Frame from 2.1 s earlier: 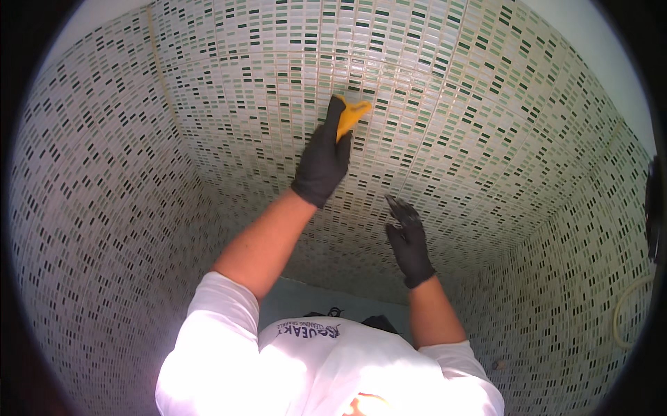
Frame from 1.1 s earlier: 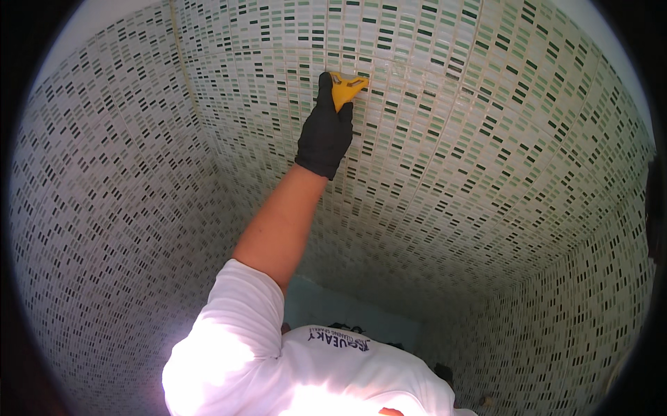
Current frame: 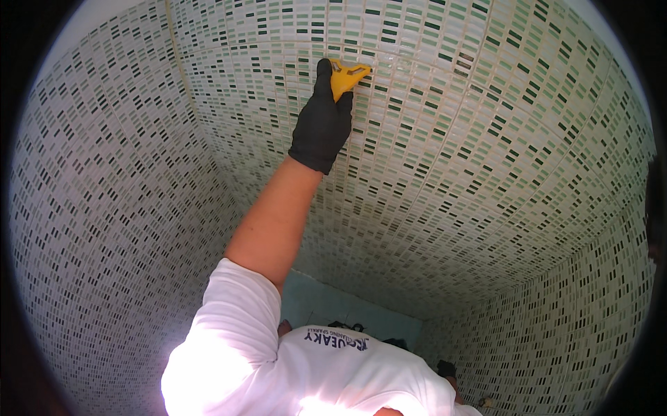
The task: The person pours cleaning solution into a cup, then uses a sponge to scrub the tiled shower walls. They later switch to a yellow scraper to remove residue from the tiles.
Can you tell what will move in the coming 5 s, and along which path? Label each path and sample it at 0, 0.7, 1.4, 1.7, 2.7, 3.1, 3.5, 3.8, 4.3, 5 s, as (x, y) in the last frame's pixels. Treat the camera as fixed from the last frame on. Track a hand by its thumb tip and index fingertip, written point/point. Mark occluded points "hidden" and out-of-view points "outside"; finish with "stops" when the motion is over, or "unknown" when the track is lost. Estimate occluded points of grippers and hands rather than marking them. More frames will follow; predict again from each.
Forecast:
yellow plastic scraper: (344, 80) (351, 80) (371, 82) (381, 77) (414, 94) (416, 89) (417, 94) (419, 93) (420, 89) (425, 111)
left hand: (345, 94)/(325, 64) (350, 92)/(328, 61) (367, 102)/(363, 68) (380, 97)/(375, 61) (415, 113)/(416, 75) (413, 109)/(414, 70) (412, 110)/(412, 73) (413, 113)/(414, 74) (414, 110)/(416, 71) (426, 129)/(416, 89)
right hand: (436, 366)/(435, 366) (436, 365)/(437, 365) (441, 367)/(441, 367) (432, 369)/(434, 369) (434, 370)/(434, 370) (433, 373)/(434, 373) (435, 370)/(433, 370) (432, 368)/(430, 369) (435, 368)/(433, 368) (436, 227)/(447, 194)

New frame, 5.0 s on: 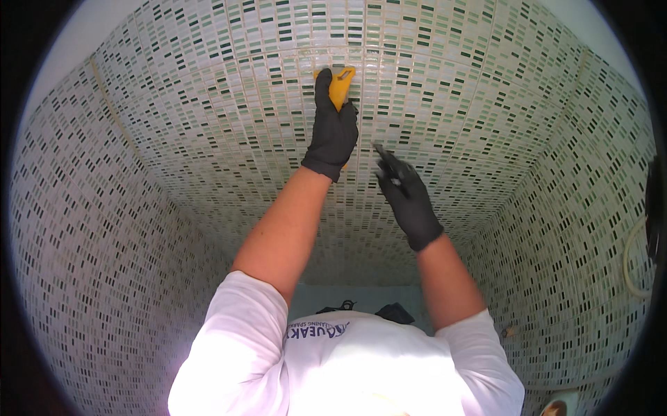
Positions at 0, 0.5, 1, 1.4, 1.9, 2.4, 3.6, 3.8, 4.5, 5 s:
yellow plastic scraper: (338, 87) (366, 97) (362, 84) (363, 86) (367, 92) (370, 77) (355, 108) (335, 96) (329, 93) (336, 80)
left hand: (344, 103)/(324, 72) (306, 165)/(304, 123) (232, 244)/(232, 222) (227, 247)/(227, 227) (229, 245)/(229, 225) (221, 246)/(220, 226) stops
right hand: (382, 183)/(382, 151) (360, 128)/(383, 95) (355, 108)/(378, 78) (357, 105)/(379, 77) (358, 109)/(383, 84) (358, 100)/(384, 74) (345, 128)/(366, 100) (330, 119)/(350, 88) (323, 113)/(343, 79) (322, 106)/(350, 78)

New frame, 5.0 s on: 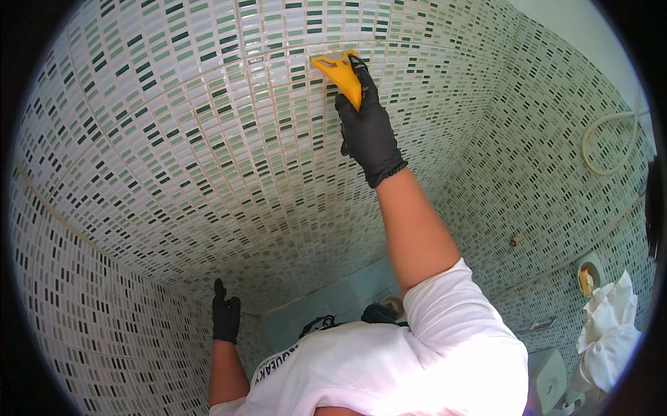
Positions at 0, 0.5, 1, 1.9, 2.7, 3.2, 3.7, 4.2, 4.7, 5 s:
yellow plastic scraper: (343, 76) (381, 92) (379, 83) (384, 84) (371, 83) (377, 83) (344, 87) (292, 99) (288, 99) (285, 101)
left hand: (233, 302)/(218, 281) (241, 307)/(221, 291) (283, 312)/(259, 301) (290, 316)/(265, 307) (281, 305)/(257, 294) (275, 302)/(252, 290) (269, 302)/(245, 290) (256, 310)/(231, 298) (239, 330)/(214, 319) (238, 333)/(214, 322)
right hand: (337, 107)/(354, 72) (390, 108)/(380, 70) (392, 96)/(371, 66) (402, 93)/(377, 67) (391, 93)/(365, 64) (392, 92)/(366, 64) (369, 98)/(338, 68) (318, 106)/(282, 80) (318, 106)/(278, 78) (311, 110)/(274, 78)

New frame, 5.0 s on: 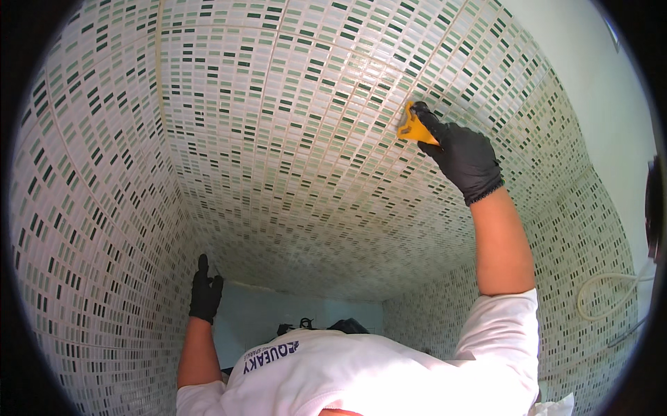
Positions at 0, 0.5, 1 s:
yellow plastic scraper: (416, 128) (428, 135) (447, 146)
left hand: (218, 278)/(203, 253) (220, 271)/(206, 246) (227, 265)/(215, 240)
right hand: (427, 148)/(421, 107) (434, 152)/(429, 113) (448, 160)/(446, 124)

